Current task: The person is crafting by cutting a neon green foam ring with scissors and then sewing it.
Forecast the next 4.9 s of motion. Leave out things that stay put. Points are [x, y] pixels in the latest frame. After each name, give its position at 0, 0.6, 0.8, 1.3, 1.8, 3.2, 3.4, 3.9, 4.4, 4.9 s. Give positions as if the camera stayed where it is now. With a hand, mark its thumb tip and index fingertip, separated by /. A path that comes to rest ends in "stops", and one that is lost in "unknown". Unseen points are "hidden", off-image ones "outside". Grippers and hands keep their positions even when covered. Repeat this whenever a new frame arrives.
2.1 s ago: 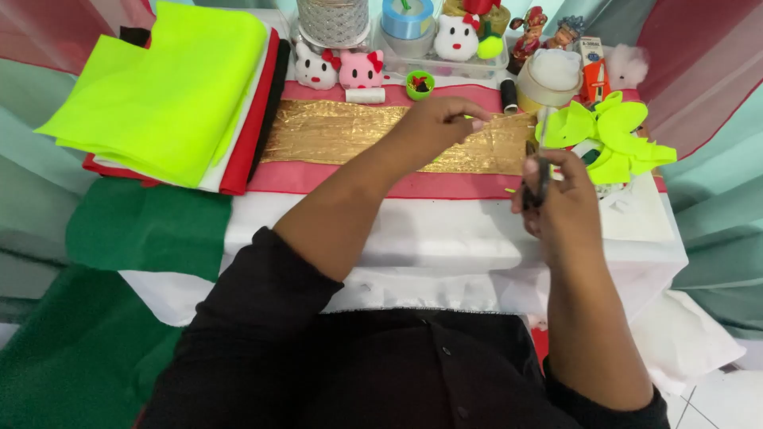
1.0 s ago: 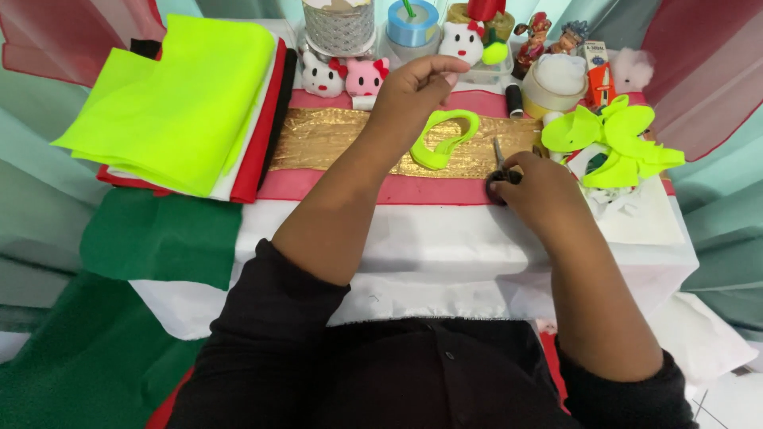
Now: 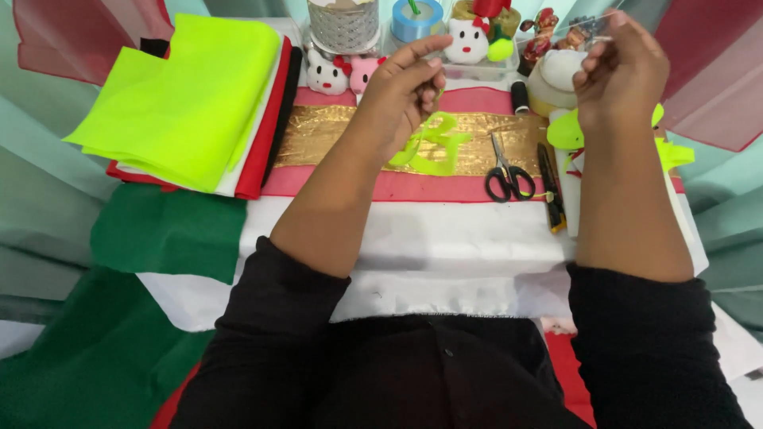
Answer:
neon green foam ring layers: [432, 144] [432, 144] [432, 144] [432, 144] [432, 144] [453, 160] [450, 168] [445, 108] [461, 75] [456, 108]
sewing needle with white thread: [439, 64] [415, 45] [399, 35] [417, 79] [433, 88] hidden hidden hidden hidden hidden
left hand: [440, 67]/[449, 42] [410, 48]/[414, 24] [396, 42]/[397, 17] [417, 72]/[420, 54] [427, 86]/[431, 70] [433, 142]/[403, 132] [438, 158]/[411, 148] [436, 98]/[415, 95] [458, 53]/[456, 58] [459, 86]/[451, 87]
right hand: [614, 19]/[605, 17] [732, 29]/[720, 25] [740, 35]/[743, 58] [521, 51]/[524, 37] [424, 106]/[422, 118] [762, 34]/[742, 35] [689, 40]/[695, 34] [487, 119]/[475, 123] [504, 93]/[499, 71] [447, 110]/[458, 97]

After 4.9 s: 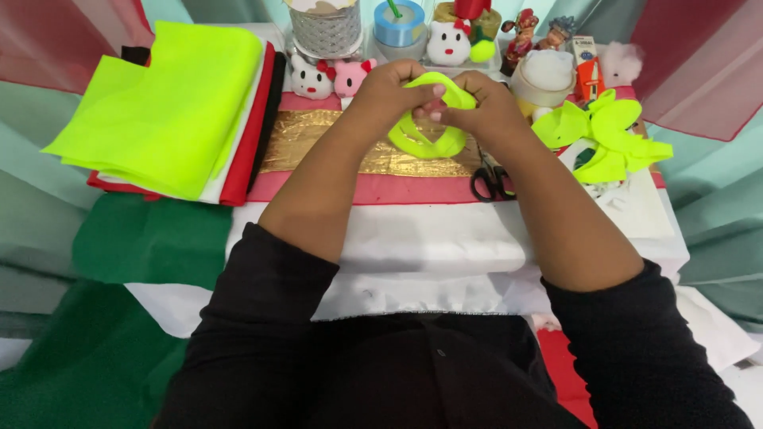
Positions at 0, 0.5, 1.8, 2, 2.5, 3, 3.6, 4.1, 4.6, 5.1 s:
neon green foam ring layers: [432, 114] [435, 108] [389, 68] [410, 90] [409, 140] [324, 53] [350, 54] [340, 36] [367, 38] [434, 77]
left hand: [443, 89]/[435, 91] [441, 80]/[437, 93] [369, 22]/[384, 30] [402, 39]/[400, 56] [418, 82]/[410, 106] [285, 1]/[291, 51] [304, 11]/[307, 42] outside/[303, 34] outside/[358, 9] [426, 31]/[435, 44]
right hand: [433, 113]/[443, 100] [449, 87]/[445, 93] [460, 96]/[470, 109] [470, 88]/[481, 58] [439, 124]/[422, 101] [463, 86]/[463, 94] [416, 148]/[401, 140] [390, 71]/[403, 86] [433, 83]/[420, 41] [447, 68]/[453, 57]

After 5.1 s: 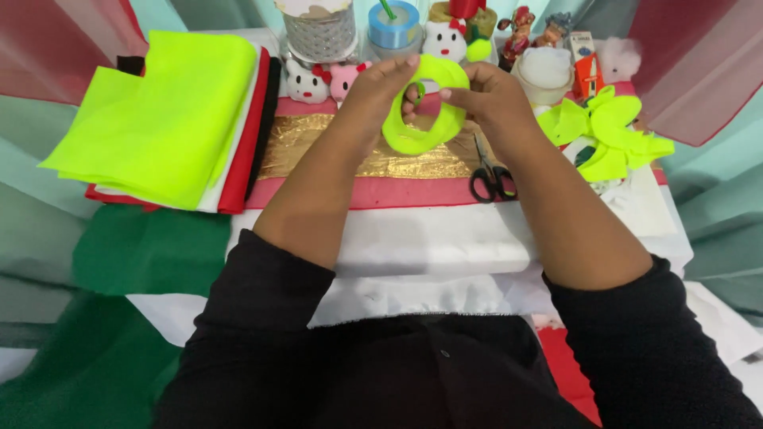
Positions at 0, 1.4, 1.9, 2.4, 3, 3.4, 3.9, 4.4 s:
neon green foam ring layers: [426, 105] [442, 116] [436, 112] [438, 116] [435, 127] [430, 124] [421, 110] [429, 105]
left hand: [418, 60]/[427, 71] [423, 107]/[427, 103] [411, 88]/[416, 102] [424, 94]/[425, 100] [432, 102]/[433, 98] [425, 88]/[425, 100] [401, 74]/[406, 82] [405, 87]/[413, 60]
right hand: [440, 94]/[446, 83] [465, 93]/[466, 98] [463, 91]/[463, 97] [462, 93]/[463, 91] [455, 104]/[457, 106] [443, 115]/[446, 111] [433, 119]/[438, 119] [448, 104]/[449, 105]

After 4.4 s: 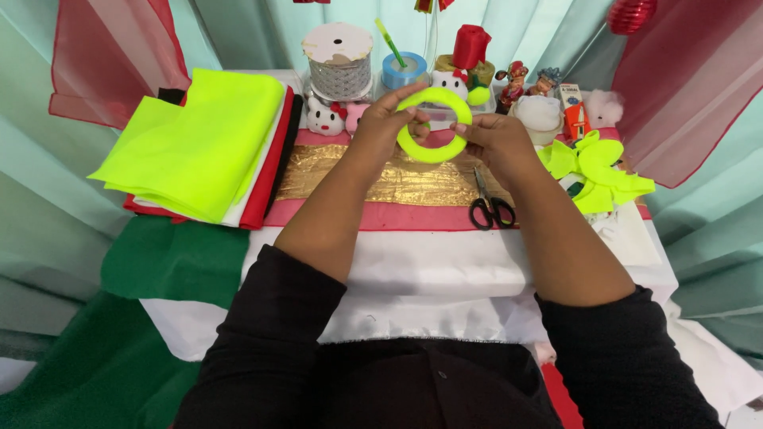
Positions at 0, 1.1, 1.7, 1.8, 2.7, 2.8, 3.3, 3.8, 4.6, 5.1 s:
neon green foam ring layers: [433, 125] [410, 133] [411, 132] [413, 132] [430, 142] [434, 141] stops
sewing needle with white thread: hidden [460, 173] [466, 142] [467, 134] [445, 136] stops
left hand: [412, 109]/[419, 85] [402, 108]/[413, 92] [398, 109]/[401, 79] [402, 110]/[399, 86] [424, 122]/[433, 107] [425, 122]/[433, 107] [431, 125]/[432, 108] [427, 128]/[431, 110] [432, 130]/[435, 111] [433, 129]/[435, 109]
right hand: [451, 124]/[452, 126] [466, 175]/[464, 173] [463, 149]/[464, 155] [469, 146]/[461, 147] [451, 142]/[440, 137] [451, 141]/[440, 136] [450, 139]/[440, 135] [452, 139]/[440, 134] [448, 136]/[440, 133] [446, 136]/[439, 130]

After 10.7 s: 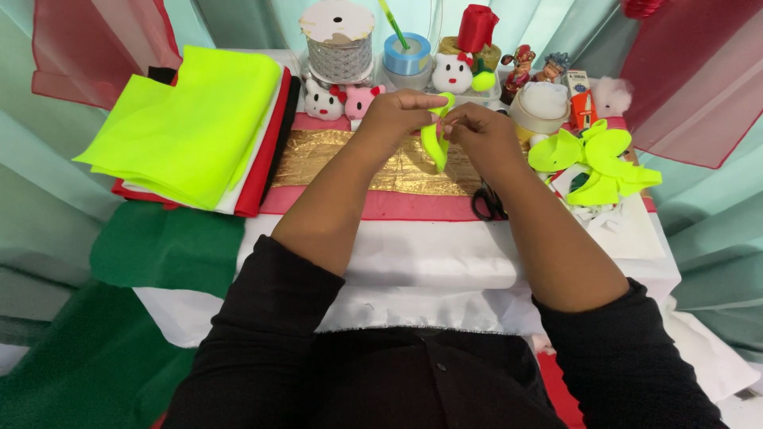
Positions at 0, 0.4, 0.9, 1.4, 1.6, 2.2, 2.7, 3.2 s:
neon green foam ring layers: [435, 133] [437, 134] [436, 130] [436, 131] [436, 131] [442, 133] [440, 133] [449, 124]
left hand: [436, 115]/[442, 97] [438, 117]/[445, 99] [435, 112]/[441, 98] [436, 112]/[442, 98] [435, 111]/[441, 96] [442, 115]/[445, 98] [441, 118]/[446, 100] [438, 132]/[449, 96]
right hand: [446, 127]/[441, 121] [448, 126]/[441, 119] [451, 128]/[447, 122] [451, 127]/[447, 121] [451, 127]/[445, 122] [449, 124]/[444, 115] [448, 126]/[455, 112] [446, 120]/[446, 110]

